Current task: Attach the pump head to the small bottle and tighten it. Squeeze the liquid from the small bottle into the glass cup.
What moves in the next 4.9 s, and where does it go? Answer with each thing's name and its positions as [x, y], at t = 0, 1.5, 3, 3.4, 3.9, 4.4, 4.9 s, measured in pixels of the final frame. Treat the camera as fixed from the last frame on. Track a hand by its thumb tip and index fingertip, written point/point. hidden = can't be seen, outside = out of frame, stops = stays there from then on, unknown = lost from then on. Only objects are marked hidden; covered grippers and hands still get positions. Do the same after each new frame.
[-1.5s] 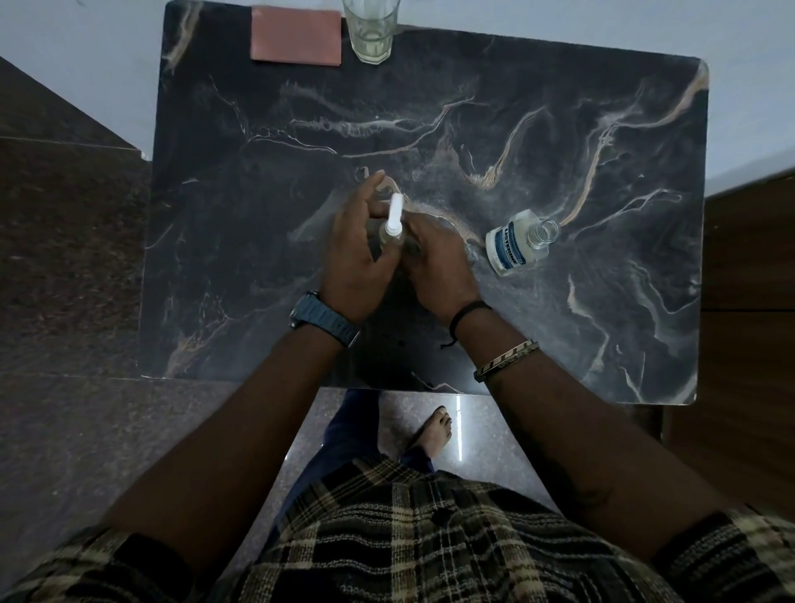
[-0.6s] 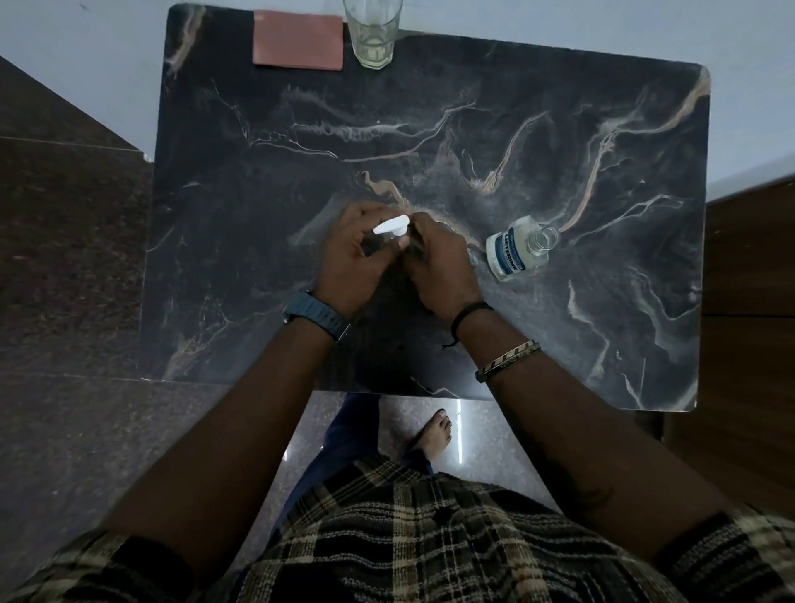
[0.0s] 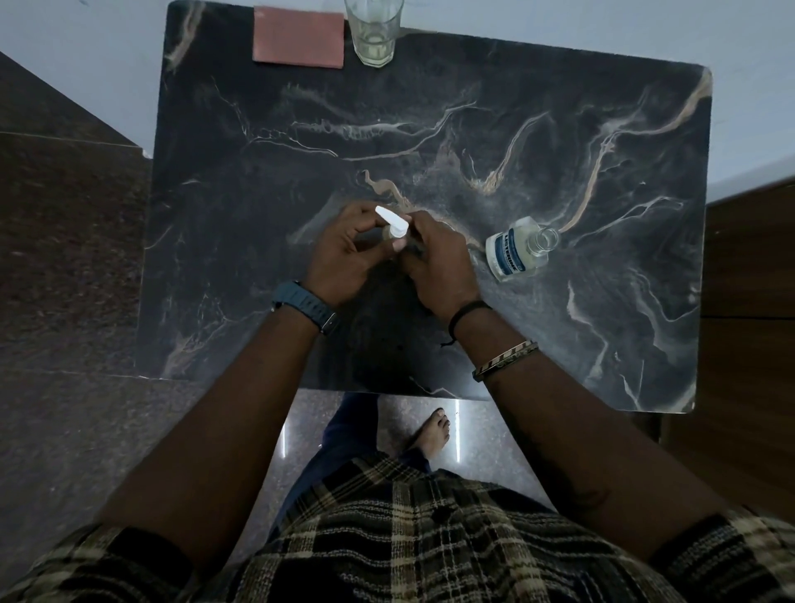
white pump head: [394, 223] [395, 244] [398, 219] [398, 203] [360, 214] [352, 229] [348, 222]
small clear bottle: [395, 240] [396, 250] [395, 244] [389, 241] [375, 253] [373, 266] [372, 264]
glass cup: [374, 30] outside [317, 228] [320, 222] stops
left hand: [401, 244]/[402, 222] [389, 30]/outside [339, 261]/[298, 203] [342, 259]/[294, 192] [325, 269]/[270, 201] [322, 275]/[267, 209] [317, 272]/[261, 210]
right hand: [398, 247]/[402, 233] [389, 34]/[395, 6] [383, 261]/[391, 213] [375, 241]/[380, 216] [353, 260]/[346, 190] [352, 262]/[332, 212] [342, 260]/[333, 200]

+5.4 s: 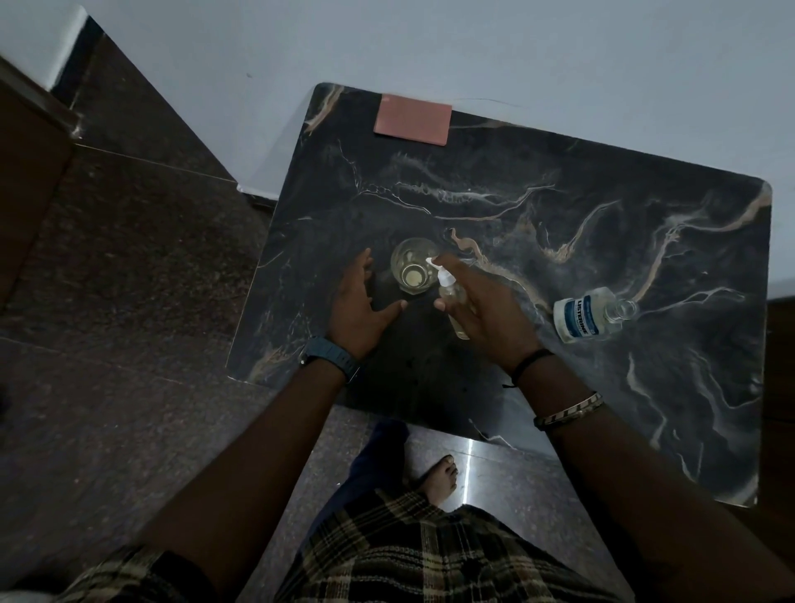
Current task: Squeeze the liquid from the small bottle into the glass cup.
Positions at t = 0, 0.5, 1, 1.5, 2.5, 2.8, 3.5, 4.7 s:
white pump head: [441, 271] [440, 273] [451, 264] [497, 277] [515, 242] [538, 153] [540, 88] [540, 90]
small clear bottle: [456, 308] [454, 308] [461, 298] [489, 298] [500, 265] [521, 183] [519, 128] [524, 135]
glass cup: [415, 266] [415, 266] [415, 266] [415, 266] [425, 250] [460, 161] [487, 97] [485, 114]
left hand: [404, 307]/[367, 252] [406, 306]/[367, 252] [408, 300]/[372, 247] [417, 301]/[383, 248] [445, 276]/[418, 233] [478, 188]/[451, 148] [500, 126]/[471, 94] [475, 206]/[456, 171]
right hand: [441, 297]/[440, 254] [440, 303]/[437, 258] [446, 301]/[456, 259] [481, 298]/[488, 278] [493, 265]/[504, 249] [516, 186]/[530, 174] [537, 125]/[534, 105] [577, 164]/[597, 138]

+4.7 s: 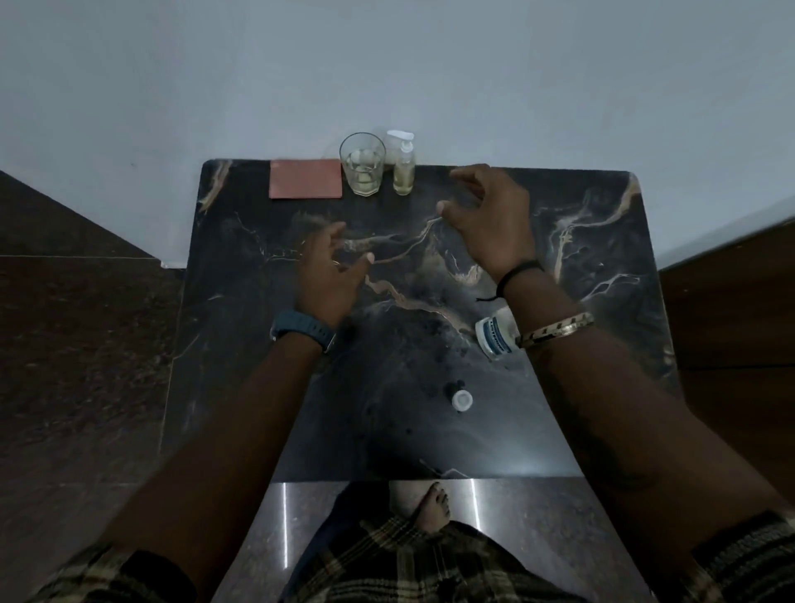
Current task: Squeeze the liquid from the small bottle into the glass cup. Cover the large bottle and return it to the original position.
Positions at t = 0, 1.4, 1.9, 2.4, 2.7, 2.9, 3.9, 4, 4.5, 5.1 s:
large Listerine bottle: [499, 333] [499, 333] [505, 333] [504, 340] [504, 342] [502, 343] [495, 352] [493, 351] [490, 274] [454, 164]
white bottle cap: [462, 400] [461, 396] [509, 305] [525, 320] [517, 329] [512, 333] [511, 327] [511, 327] [503, 252] [462, 130]
left hand: [368, 257]/[344, 227] [462, 400]/[462, 394] [519, 313]/[510, 300] [532, 332]/[529, 313] [515, 336]/[531, 320] [495, 333]/[530, 329] [519, 335]/[516, 317] [520, 335]/[517, 316] [508, 274]/[495, 210] [392, 225]/[386, 209]
right hand: [443, 206]/[455, 179] [493, 358]/[525, 324] [497, 347]/[507, 325] [496, 348]/[505, 323] [494, 348]/[502, 322] [491, 348]/[500, 323] [496, 360]/[502, 347] [497, 359]/[501, 343] [484, 291]/[499, 268] [451, 173]/[464, 156]

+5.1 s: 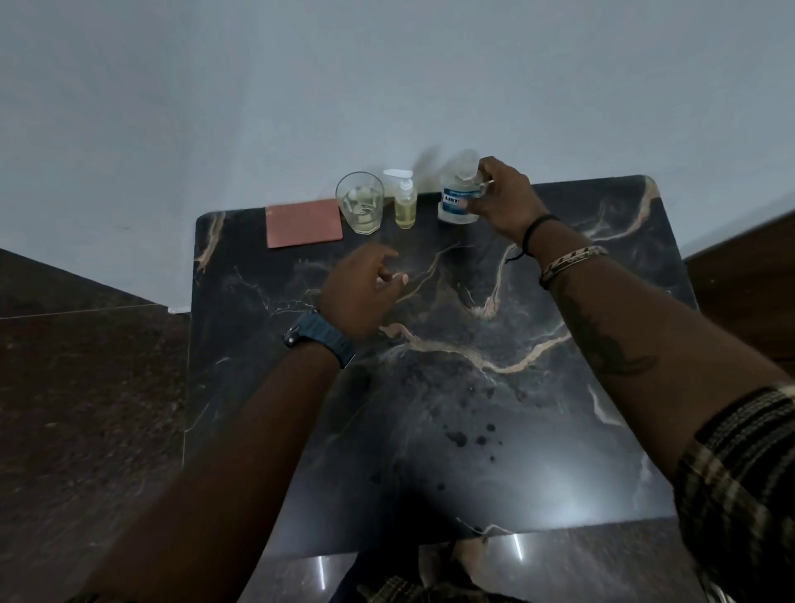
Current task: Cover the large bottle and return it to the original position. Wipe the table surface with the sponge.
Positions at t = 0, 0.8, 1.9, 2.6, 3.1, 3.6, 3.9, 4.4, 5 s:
flat pink sponge: [304, 223] [304, 223] [304, 223] [306, 222] [413, 405] [531, 520] [554, 470] [402, 497] [406, 394]
left hand: [402, 274]/[393, 255] [390, 273]/[380, 259] [300, 251]/[295, 232] [296, 244]/[294, 230] [382, 399]/[380, 391] [522, 559]/[513, 532] [446, 546]/[437, 523] [334, 522]/[333, 509] [321, 518]/[320, 502]
right hand: [458, 206]/[472, 189] [468, 207]/[469, 170] [354, 253]/[352, 225] [401, 268]/[390, 253] [436, 423]/[434, 378] [564, 526]/[548, 509] [579, 508]/[568, 475] [399, 522]/[380, 487] [399, 414]/[388, 380]

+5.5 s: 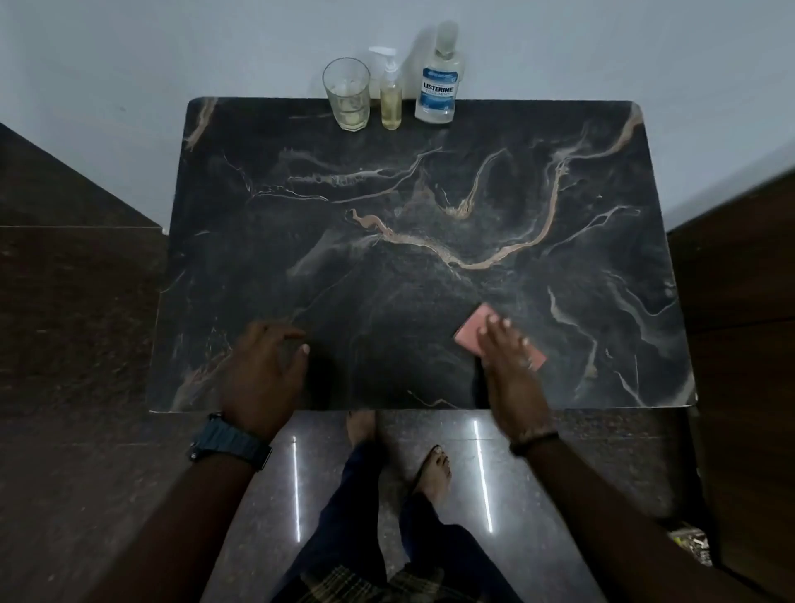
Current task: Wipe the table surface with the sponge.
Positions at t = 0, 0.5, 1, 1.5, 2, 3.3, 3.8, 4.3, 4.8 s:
flat pink sponge: [499, 338] [382, 329] [522, 272] [462, 381] [408, 201] [357, 157] [296, 185] [345, 295] [304, 391]
left hand: [302, 348]/[299, 337] [302, 343]/[300, 332] [316, 329]/[316, 321] [300, 315]/[297, 302] [283, 296]/[282, 285] [227, 273]/[230, 266] [206, 289]/[205, 280] [188, 308]/[184, 299] [189, 363]/[184, 353]
right hand: [492, 362]/[483, 325] [378, 346]/[359, 317] [508, 288]/[506, 260] [469, 409]/[444, 372] [404, 219]/[399, 186] [347, 168]/[347, 148] [293, 202]/[282, 180] [349, 317]/[332, 290] [311, 405]/[286, 382]

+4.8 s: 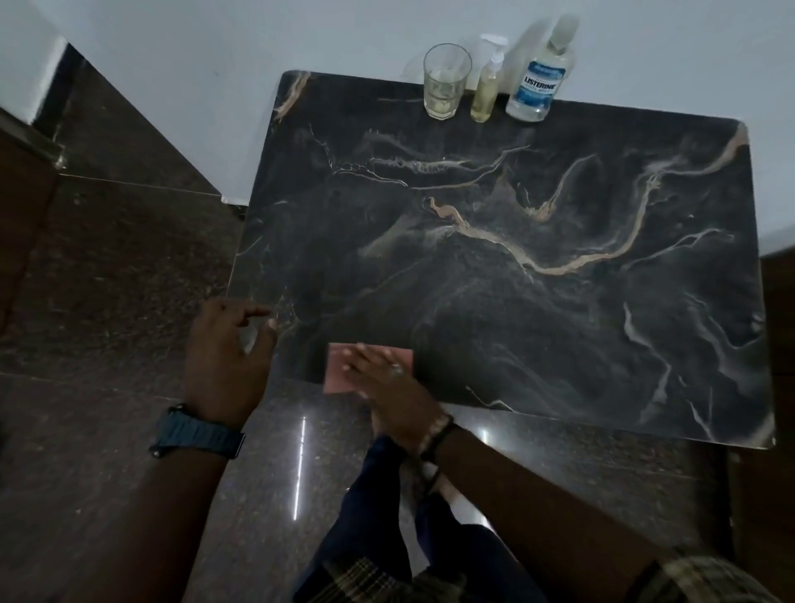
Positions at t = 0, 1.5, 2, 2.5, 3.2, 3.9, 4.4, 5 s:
flat pink sponge: [368, 369] [502, 406] [522, 221] [583, 193] [397, 137] [430, 355] [427, 391] [386, 180]
left hand: [270, 324]/[266, 314] [383, 345]/[384, 336] [355, 284]/[356, 276] [339, 200]/[339, 195] [305, 194]/[307, 191] [365, 341]/[366, 350] [427, 388]/[438, 378] [372, 195]/[368, 172]
right hand: [370, 385]/[348, 359] [506, 426]/[481, 395] [511, 232]/[509, 203] [576, 207]/[572, 181] [393, 151]/[383, 133] [428, 371]/[408, 346] [447, 422]/[436, 379] [418, 191]/[427, 167]

